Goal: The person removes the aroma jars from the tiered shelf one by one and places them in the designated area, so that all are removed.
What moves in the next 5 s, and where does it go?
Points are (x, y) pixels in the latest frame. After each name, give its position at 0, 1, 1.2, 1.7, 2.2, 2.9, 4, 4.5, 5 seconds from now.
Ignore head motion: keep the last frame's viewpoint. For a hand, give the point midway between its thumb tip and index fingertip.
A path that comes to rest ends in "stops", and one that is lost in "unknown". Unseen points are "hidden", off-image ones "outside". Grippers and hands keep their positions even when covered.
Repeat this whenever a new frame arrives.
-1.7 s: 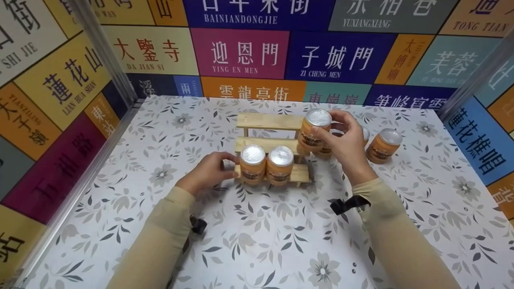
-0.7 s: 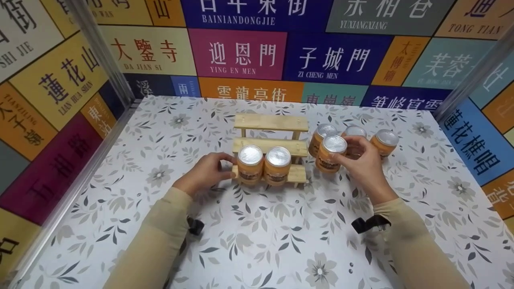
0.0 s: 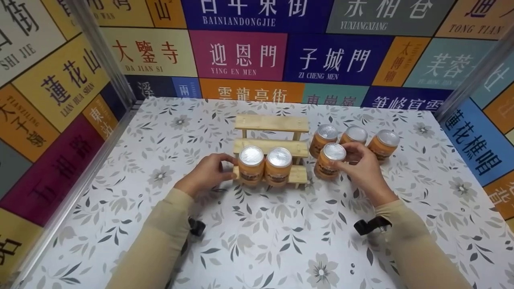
orange aroma jar with silver lid: (278, 167) (278, 167) (278, 167) (278, 167) (278, 167) (278, 167) (278, 168) (288, 165) (304, 161)
right hand: (340, 151) (344, 144) (345, 141) (337, 140) (317, 151) (294, 160) (285, 157) (295, 156) (312, 151)

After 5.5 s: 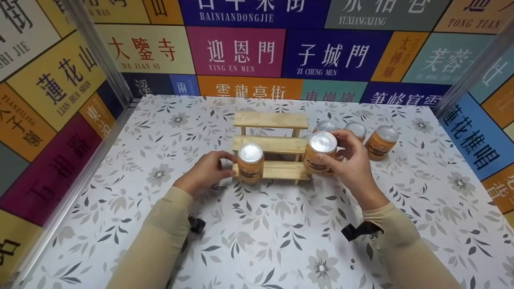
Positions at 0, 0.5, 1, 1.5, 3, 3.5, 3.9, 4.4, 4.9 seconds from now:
orange aroma jar with silver lid: (320, 153) (337, 145) (354, 144) (367, 146) (358, 159) stops
right hand: (327, 141) (345, 134) (364, 133) (377, 135) (369, 148) (367, 147) (367, 144) (349, 146) (325, 154)

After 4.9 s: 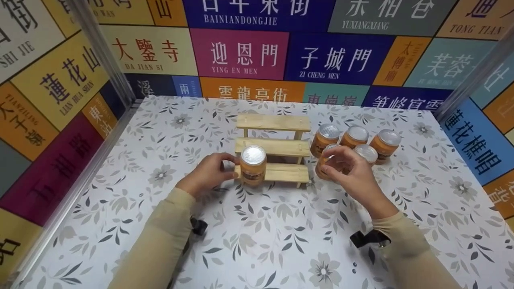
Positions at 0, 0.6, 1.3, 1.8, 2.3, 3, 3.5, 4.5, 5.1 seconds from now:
orange aroma jar with silver lid: (253, 166) (253, 166) (253, 166) (253, 166) (253, 165) (275, 167) (292, 169) (333, 158) (365, 147)
right hand: (327, 157) (294, 165) (274, 159) (263, 156) (258, 155) (280, 156) (299, 159) (343, 147) (375, 135)

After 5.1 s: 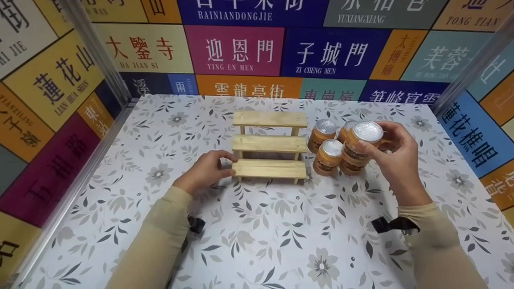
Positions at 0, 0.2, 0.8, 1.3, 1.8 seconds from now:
orange aroma jar with silver lid: (362, 142) (371, 140) (395, 141) (400, 150) (392, 157)
right hand: (371, 129) (380, 127) (402, 128) (409, 137) (401, 144)

